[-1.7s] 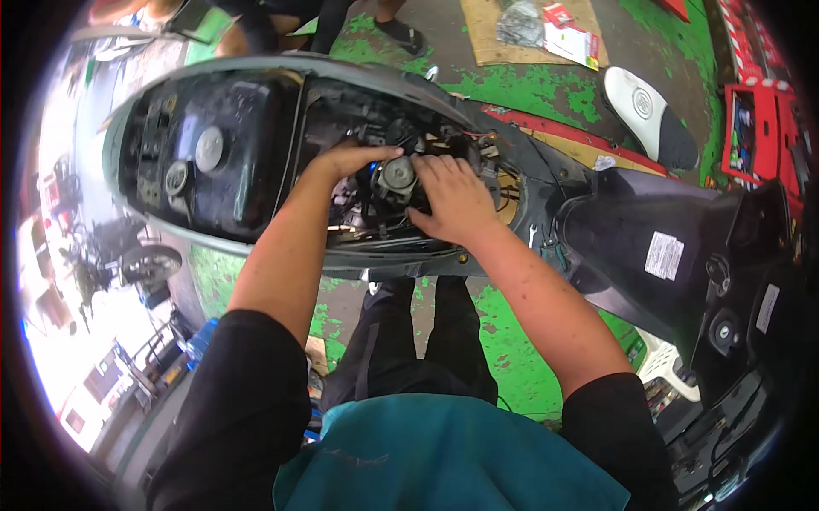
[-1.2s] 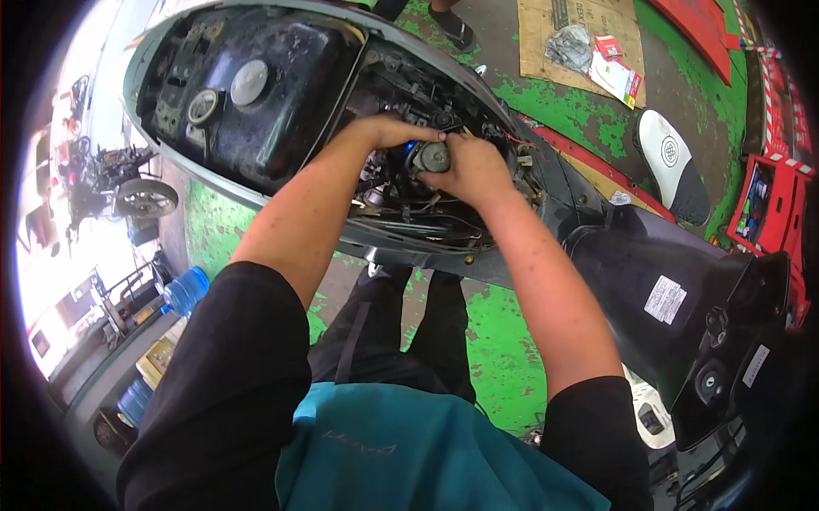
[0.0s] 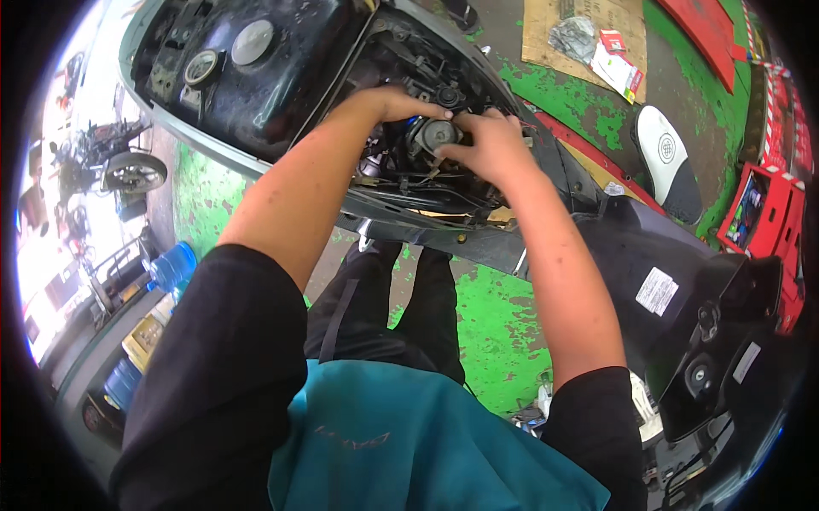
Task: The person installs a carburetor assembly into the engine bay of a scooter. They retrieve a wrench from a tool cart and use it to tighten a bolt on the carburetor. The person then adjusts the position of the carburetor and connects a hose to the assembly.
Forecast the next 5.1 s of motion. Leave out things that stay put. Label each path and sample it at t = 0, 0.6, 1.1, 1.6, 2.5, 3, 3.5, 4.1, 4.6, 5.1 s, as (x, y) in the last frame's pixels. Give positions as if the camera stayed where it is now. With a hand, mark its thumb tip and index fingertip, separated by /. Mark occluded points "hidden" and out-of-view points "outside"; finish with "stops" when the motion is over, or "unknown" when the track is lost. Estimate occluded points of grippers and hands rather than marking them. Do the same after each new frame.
metal carburetor with blue air filter: (436, 135) (436, 134) (436, 135) (433, 136) (427, 146) (423, 147) (429, 144) (429, 136) (429, 133) (412, 156)
left hand: (446, 119)/(423, 103) (440, 155)/(408, 121) (453, 162)/(419, 122) (447, 162)/(425, 130) (423, 176)/(378, 107) (425, 150)/(395, 104) (433, 148)/(407, 106) (436, 139)/(405, 103) (432, 142)/(403, 101) (388, 100)/(386, 98)
right hand: (450, 147)/(467, 125) (487, 151)/(484, 128) (469, 165)/(465, 138) (472, 160)/(464, 135) (507, 148)/(522, 127) (504, 150)/(522, 128) (505, 146)/(520, 124) (507, 137)/(523, 121) (509, 135)/(523, 121) (503, 140)/(516, 123)

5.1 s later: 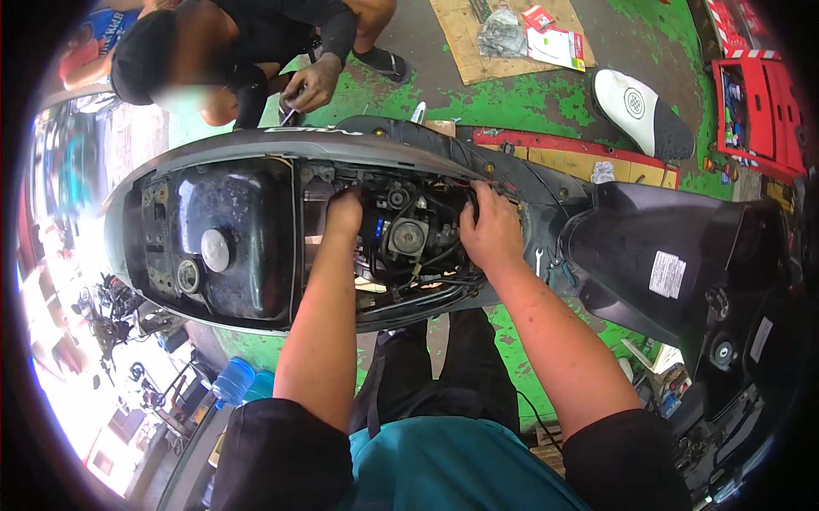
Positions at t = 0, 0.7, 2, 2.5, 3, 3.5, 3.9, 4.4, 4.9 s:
metal carburetor with blue air filter: (404, 235) (416, 243) (465, 189) (432, 205) (413, 216) (400, 224) (402, 222) (420, 197) (428, 176)
left hand: (363, 196)/(361, 191) (387, 186)/(391, 190) (387, 174)/(380, 173) (378, 263)/(379, 256) (398, 221)/(392, 213) (389, 224)/(389, 213) (402, 232)/(392, 218) (405, 228)/(391, 206) (287, 318)/(268, 284)
right hand: (470, 206)/(476, 183) (476, 207)/(485, 183) (487, 192)/(493, 177) (481, 194)/(491, 175) (476, 199)/(485, 179) (472, 203)/(482, 184) (472, 203)/(483, 183) (494, 227)/(522, 199) (677, 483)/(703, 494)

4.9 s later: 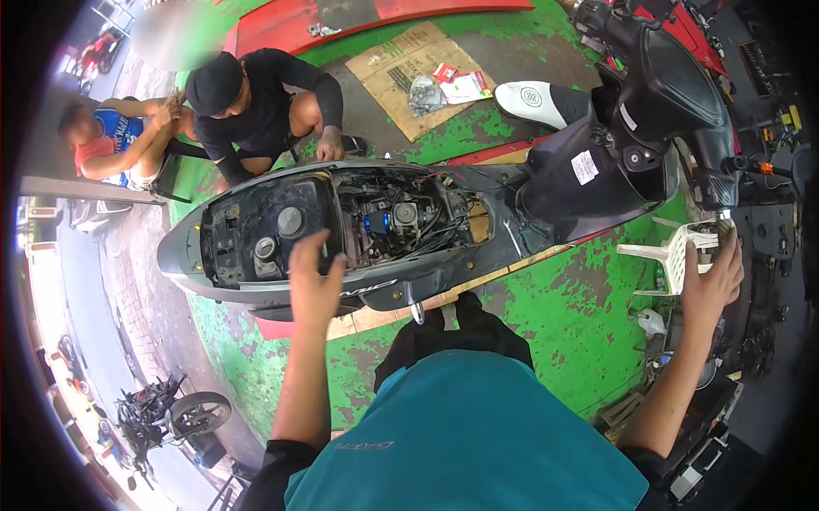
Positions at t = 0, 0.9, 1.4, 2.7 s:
left hand: (341, 260)/(326, 236) (276, 262)/(260, 243) (271, 251)/(257, 233) (523, 263)/(512, 265)
right hand: (702, 250)/(734, 236) (717, 227)/(709, 221) (713, 233)/(729, 214) (563, 414)/(563, 415)

